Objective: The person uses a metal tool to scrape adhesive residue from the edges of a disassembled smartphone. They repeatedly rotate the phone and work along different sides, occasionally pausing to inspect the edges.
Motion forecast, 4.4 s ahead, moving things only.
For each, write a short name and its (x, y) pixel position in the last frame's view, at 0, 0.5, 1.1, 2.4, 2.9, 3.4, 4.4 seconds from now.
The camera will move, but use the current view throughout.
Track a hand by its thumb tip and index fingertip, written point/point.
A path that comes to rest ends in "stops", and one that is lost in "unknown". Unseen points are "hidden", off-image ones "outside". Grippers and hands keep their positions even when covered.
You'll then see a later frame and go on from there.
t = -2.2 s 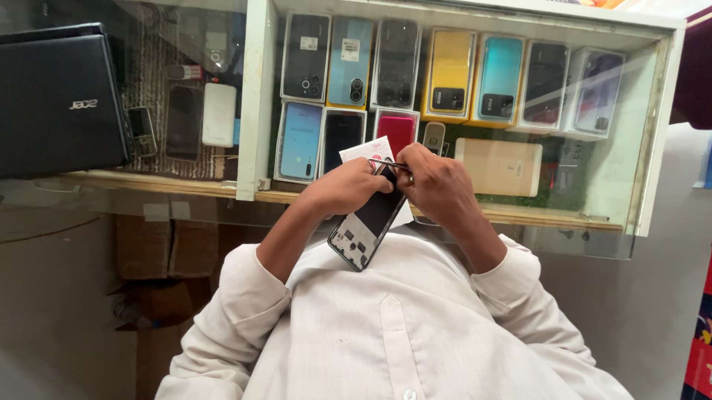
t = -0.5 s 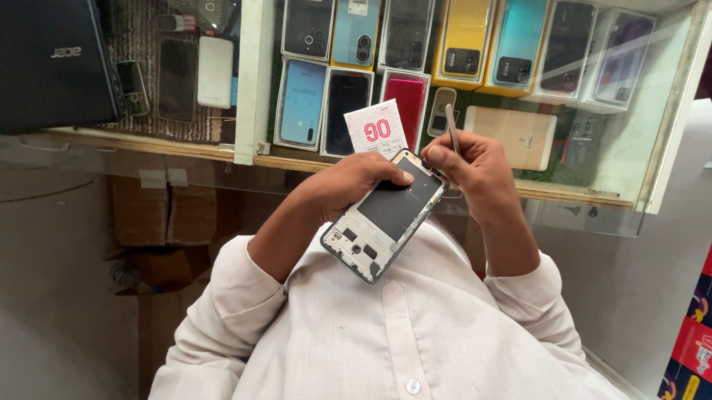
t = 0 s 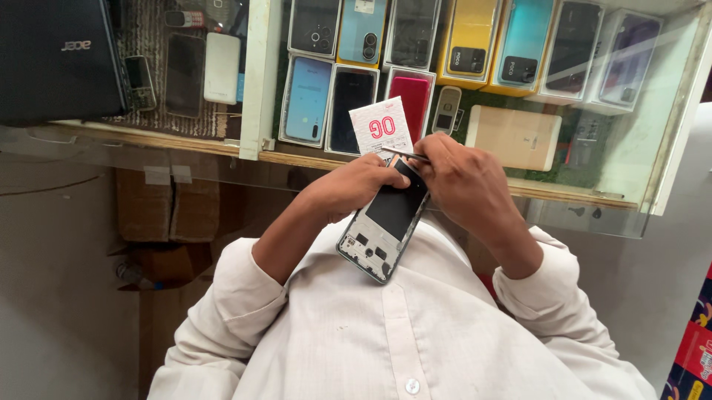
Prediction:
thin metal scraping tool: (405, 154) (471, 123) (416, 164) (480, 149) (435, 151) (435, 151) hidden
left hand: (405, 178)/(401, 187) (405, 181)/(409, 190) (409, 192)/(411, 200) (409, 189)/(412, 194) (410, 192)/(406, 206) (407, 188)/(397, 195) (395, 185)/(397, 203)
right hand: (419, 163)/(425, 156) (455, 136)/(452, 149) (423, 175)/(428, 169) (456, 164)/(453, 164) (418, 167)/(417, 172) (419, 166)/(414, 170) outside

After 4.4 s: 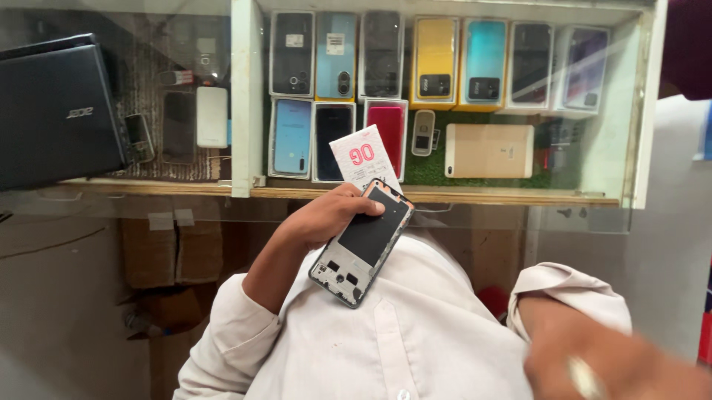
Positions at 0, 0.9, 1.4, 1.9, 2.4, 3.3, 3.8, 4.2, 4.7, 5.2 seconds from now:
disassembled smartphone frame: (363, 243) (361, 245) (361, 245) (361, 245) (364, 244) (370, 246) (360, 242) (362, 241) (364, 233) (368, 229)
thin metal scraping tool: hidden hidden hidden hidden hidden hidden (432, 165) (428, 171) (396, 160) (403, 152)
left hand: (378, 208)/(383, 225) (379, 208)/(380, 224) (379, 208)/(380, 226) (380, 207)/(379, 224) (383, 207)/(385, 221) (387, 208)/(390, 225) (376, 204)/(381, 218) (382, 204)/(381, 221) (380, 198)/(376, 209) (383, 192)/(379, 198)
right hand: outside outside/(598, 398) outside unknown

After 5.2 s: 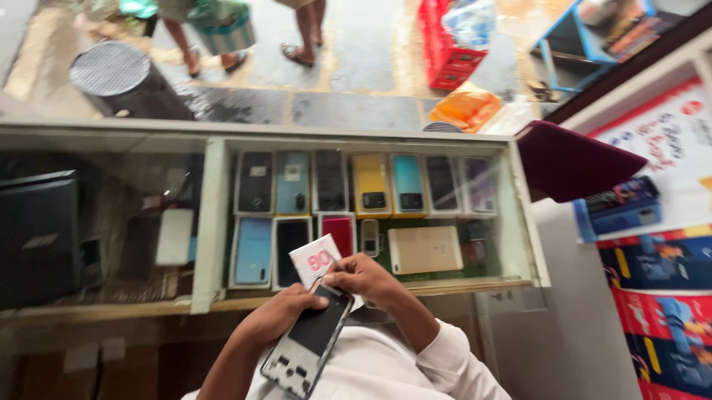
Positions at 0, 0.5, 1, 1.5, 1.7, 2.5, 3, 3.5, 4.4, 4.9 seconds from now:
disassembled smartphone frame: (308, 338) (304, 334) (316, 268) (317, 264) (302, 275) (296, 295) (297, 297) (298, 296) stops
thin metal scraping tool: (335, 262) (322, 255) hidden hidden hidden (377, 299) (368, 313) (361, 313) (354, 309) (354, 310)
left hand: (320, 300)/(317, 306) (315, 294)/(320, 308) (234, 258)/(297, 267) (323, 289)/(317, 269) (308, 278)/(306, 270) (298, 291)/(296, 290) (299, 291)/(295, 289) (301, 293)/(295, 291) (305, 288)/(300, 286) (305, 289)/(300, 286)
right hand: (327, 279)/(325, 286) (316, 268)/(312, 280) (352, 233)/(342, 240) (360, 236)/(349, 241) (348, 253)/(339, 260) (367, 287)/(356, 285) (350, 302)/(352, 298) (345, 298)/(351, 296) (340, 292)/(344, 290) (341, 293)/(344, 292)

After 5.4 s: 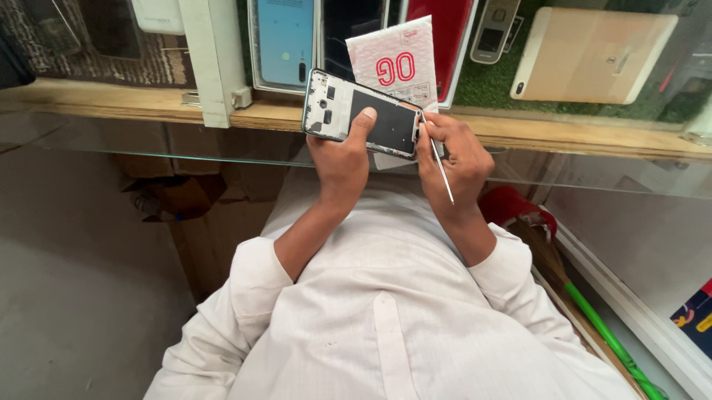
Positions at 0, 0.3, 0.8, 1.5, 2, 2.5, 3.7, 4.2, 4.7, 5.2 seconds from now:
disassembled smartphone frame: (362, 114) (360, 113) (361, 100) (359, 98) (359, 96) (359, 97) (360, 99) (370, 99) stops
left hand: (370, 112)/(366, 106) (369, 110)/(367, 105) (384, 108)/(378, 108) (380, 105)/(378, 108) (381, 103)/(377, 106) (381, 103)/(379, 106) (382, 105)/(377, 105) (394, 108)/(391, 109) stops

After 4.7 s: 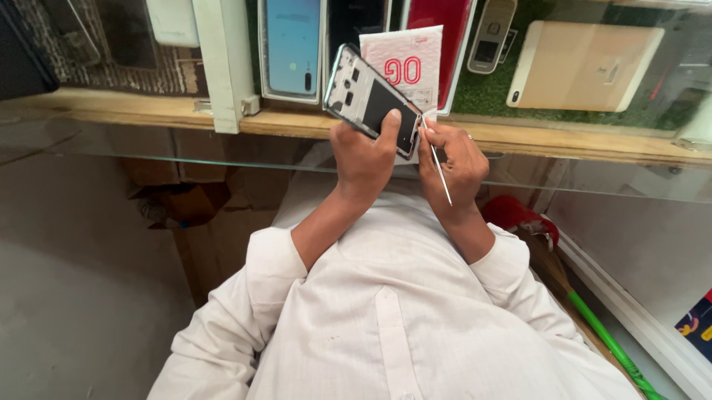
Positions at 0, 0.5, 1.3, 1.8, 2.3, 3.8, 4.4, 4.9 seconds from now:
disassembled smartphone frame: (373, 102) (374, 103) (364, 97) (364, 97) (365, 97) (365, 85) stops
thin metal scraping tool: (438, 164) (441, 163) (439, 158) (450, 156) (452, 155) (447, 151) (449, 144) (444, 137)
left hand: (396, 112)/(392, 115) (397, 113)/(395, 112) (385, 103)/(381, 106) (385, 103)/(381, 106) (384, 103)/(378, 103) (384, 92)/(379, 92) stops
right hand: (421, 133)/(430, 133) (422, 131)/(430, 133) (421, 129)/(430, 132) (425, 128)/(433, 126) (428, 125)/(433, 124) (419, 121)/(426, 123) (418, 116)/(426, 117) (415, 112)/(423, 113)

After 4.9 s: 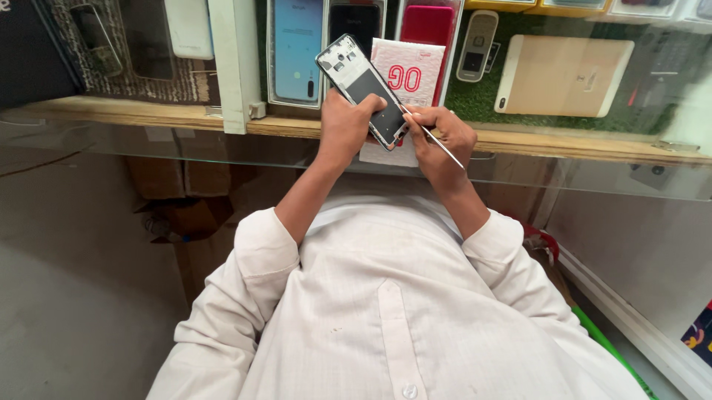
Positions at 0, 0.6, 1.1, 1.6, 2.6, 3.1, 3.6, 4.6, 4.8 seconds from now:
disassembled smartphone frame: (364, 92) (365, 91) (365, 92) (365, 90) (365, 90) (362, 88) (363, 87) (390, 130) (390, 129)
thin metal scraping tool: (435, 139) (440, 142) (441, 141) (437, 137) (434, 136) (420, 114) (425, 113) (432, 137) (430, 131)
left hand: (379, 99)/(375, 100) (381, 98)/(378, 99) (381, 100)/(379, 102) (381, 99)/(378, 101) (382, 98)/(380, 96) (382, 95)/(379, 91) (384, 96)/(379, 91) (398, 132)/(398, 127) (399, 131)/(396, 127)
right hand: (408, 116)/(415, 117) (411, 118)/(418, 119) (411, 115)/(416, 115) (410, 113)/(417, 114) (404, 107)/(413, 112) (393, 91)/(402, 95) (392, 87)/(400, 89) (407, 107)/(417, 112) (405, 100)/(415, 105)

